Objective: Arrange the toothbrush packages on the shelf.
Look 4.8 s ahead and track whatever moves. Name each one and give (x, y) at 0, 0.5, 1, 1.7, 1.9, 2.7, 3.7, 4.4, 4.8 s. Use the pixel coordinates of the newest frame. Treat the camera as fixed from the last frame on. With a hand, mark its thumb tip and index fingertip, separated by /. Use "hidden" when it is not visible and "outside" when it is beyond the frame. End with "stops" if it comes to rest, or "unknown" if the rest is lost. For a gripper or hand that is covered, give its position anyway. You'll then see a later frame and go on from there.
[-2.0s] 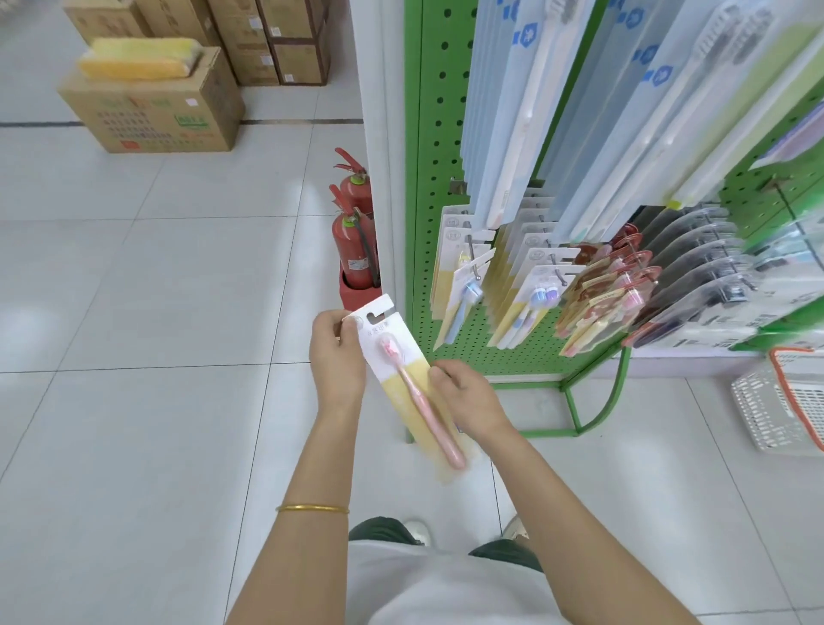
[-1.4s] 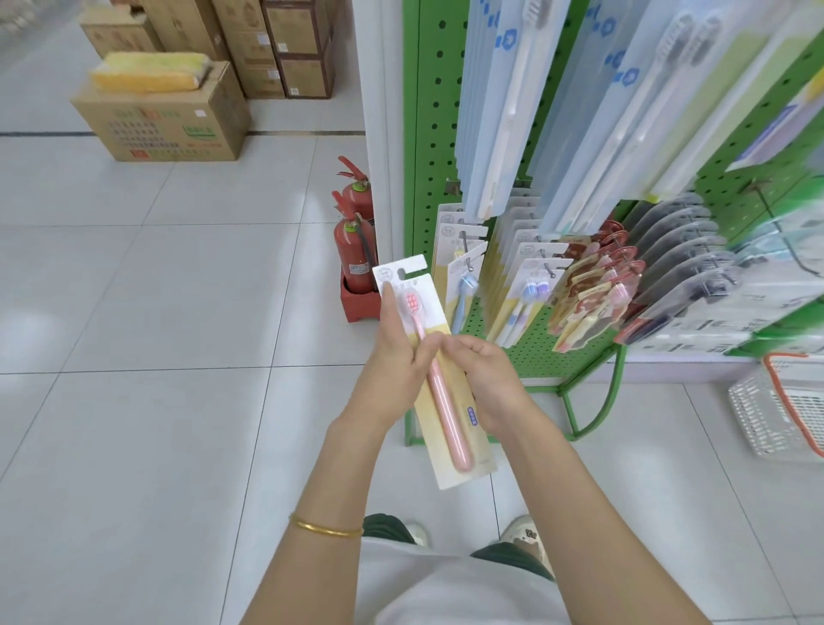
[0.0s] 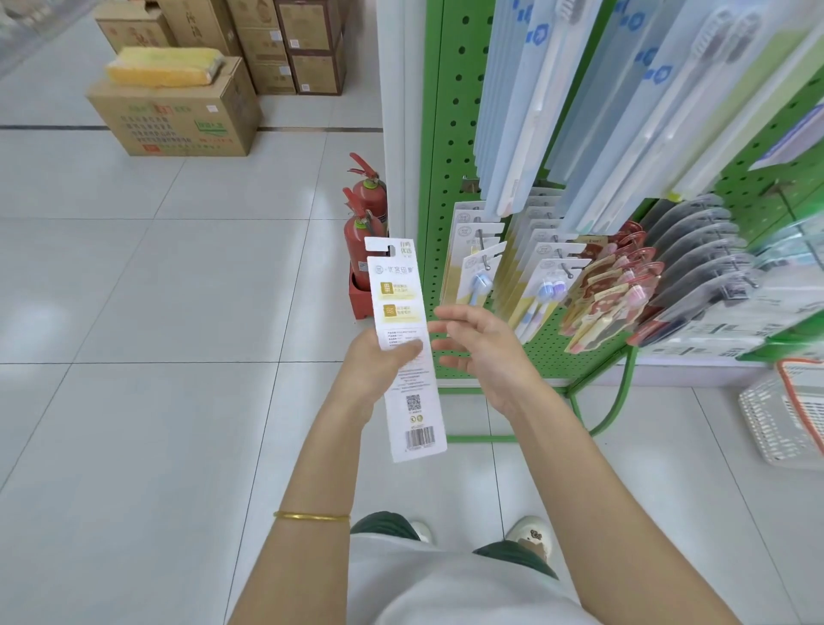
pink toothbrush package: (407, 348) (409, 357) (451, 367) (491, 329) (490, 310) (484, 281) (472, 290) stops
yellow toothbrush package: (462, 255) (462, 255) (462, 255) (462, 255) (462, 255) (462, 255) (435, 276) (422, 361) (428, 338)
left hand: (418, 340)/(423, 320) (397, 310)/(426, 322) (445, 332)/(443, 350) (430, 310)/(435, 313) (434, 308)/(439, 311) (437, 228)/(445, 216) (408, 243)/(415, 242) (389, 271)/(359, 252) (449, 339)/(393, 283)
right hand: (451, 325)/(435, 310) (447, 324)/(435, 316) (449, 342)/(461, 321) (458, 327)/(506, 297) (455, 320)/(508, 291) (449, 307)/(502, 280) (476, 328)/(518, 301) (426, 341)/(433, 367) (429, 300)/(420, 304)

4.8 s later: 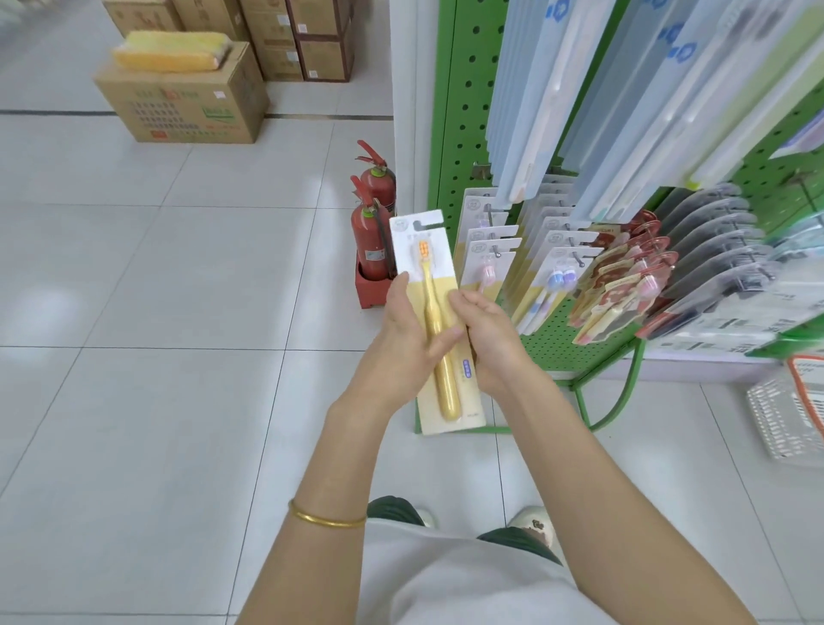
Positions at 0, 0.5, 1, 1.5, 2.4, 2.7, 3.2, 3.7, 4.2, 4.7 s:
yellow toothbrush package: (436, 325) (427, 294) (429, 296) (431, 332) (503, 328) (498, 322) (489, 297) (485, 277) stops
left hand: (458, 326)/(402, 269) (461, 381)/(420, 290) (440, 342)/(448, 319) (411, 258)/(408, 257) (459, 259)/(461, 244) (454, 263)/(456, 248) (438, 247)/(443, 232) (463, 195)/(471, 181) (464, 196)/(470, 195) (446, 201)/(455, 205)
right hand: (438, 286)/(429, 291) (453, 272)/(421, 285) (451, 297)/(439, 289) (453, 331)/(443, 328) (477, 336)/(510, 309) (469, 324)/(518, 301) (461, 308)/(509, 297) (477, 303)/(510, 291) (484, 301)/(512, 291) (483, 309)/(509, 300)

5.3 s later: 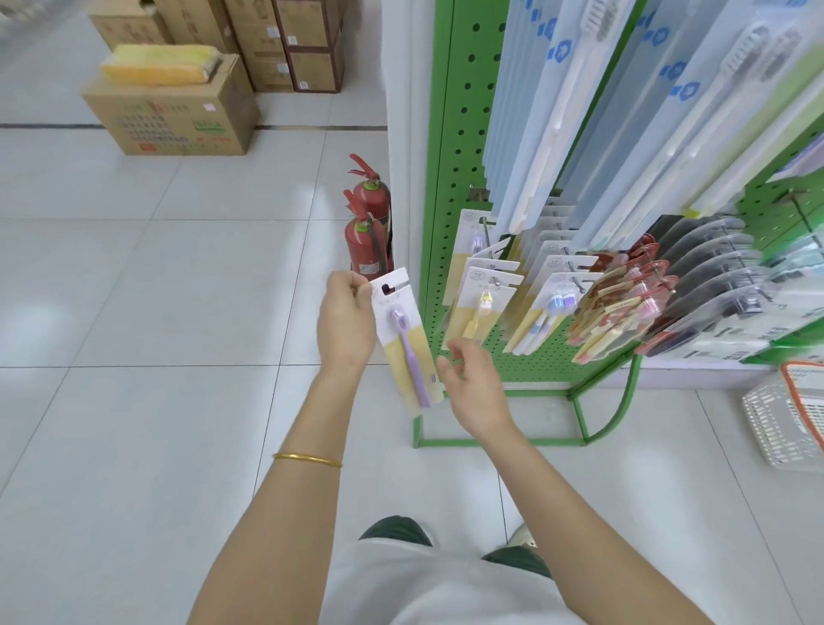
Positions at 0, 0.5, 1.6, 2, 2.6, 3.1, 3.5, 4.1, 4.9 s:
purple toothbrush package: (407, 340) (428, 378) (408, 328) (408, 340) (424, 374) (468, 381) (503, 351) (490, 336) (487, 313)
left hand: (359, 288)/(366, 289) (378, 285)/(345, 266) (461, 403)/(419, 319) (420, 359)/(434, 336) (394, 279)/(392, 277) (457, 284)/(464, 264) (455, 285)/(456, 267) stops
right hand: (441, 355)/(447, 343) (440, 347)/(441, 365) (438, 300)/(409, 315) (435, 321)/(422, 317) (440, 364)/(439, 360) (467, 376)/(444, 350) (473, 349)/(511, 329) (458, 337)/(499, 329) (451, 318)/(492, 318)

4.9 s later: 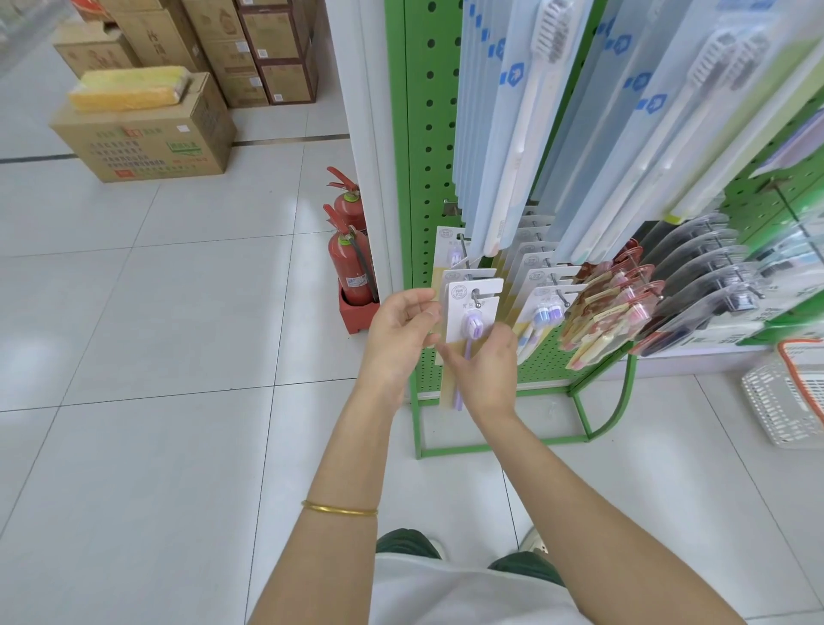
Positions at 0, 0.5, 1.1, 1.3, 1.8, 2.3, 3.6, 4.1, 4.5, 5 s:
purple toothbrush package: (449, 256) (449, 256) (453, 259) (452, 260) (442, 275) (394, 340) (410, 356) (382, 349) (377, 366) (388, 365)
left hand: (432, 310)/(435, 293) (422, 302)/(423, 288) (453, 236)/(455, 246) (429, 242)/(446, 246) (418, 240)/(437, 242) (342, 286)/(353, 285) (444, 439)/(393, 350) (416, 429)/(398, 373) (390, 385)/(394, 373) (364, 344)/(394, 359)
right hand: (436, 341)/(478, 337) (437, 344)/(480, 336) (476, 340)/(505, 323) (477, 346)/(501, 332) (469, 343)/(494, 332) (439, 372)/(444, 362) (413, 329)/(408, 332) (407, 337)/(387, 342) (403, 353)/(403, 332) (398, 380)/(392, 371)

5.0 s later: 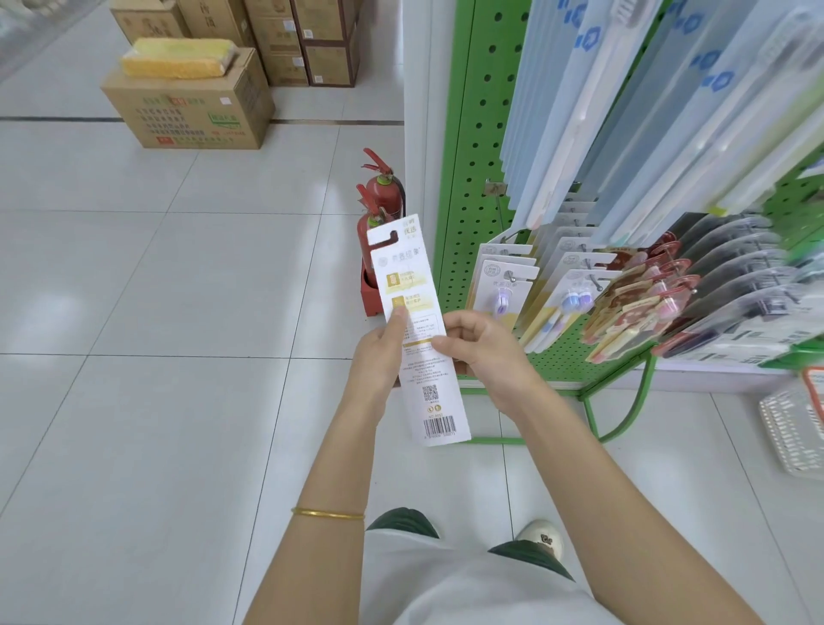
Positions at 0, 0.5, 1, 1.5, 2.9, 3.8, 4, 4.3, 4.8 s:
purple toothbrush package: (418, 331) (430, 302) (427, 304) (476, 329) (503, 297) (497, 308) stops
left hand: (401, 305)/(426, 324) (425, 273)/(426, 276) (415, 279)/(422, 277) (469, 307)/(475, 311) (486, 289)/(499, 277) (482, 303)/(482, 308) (484, 298)/(488, 305) (455, 285)/(456, 256) (465, 248)/(481, 225)
right hand: (430, 342)/(425, 332) (447, 346)/(446, 335) (431, 354)/(435, 329) (446, 345)/(494, 308) (489, 305)/(515, 304) (488, 307)/(517, 303) (488, 310)/(522, 303) (494, 315)/(525, 304) (497, 312)/(527, 298)

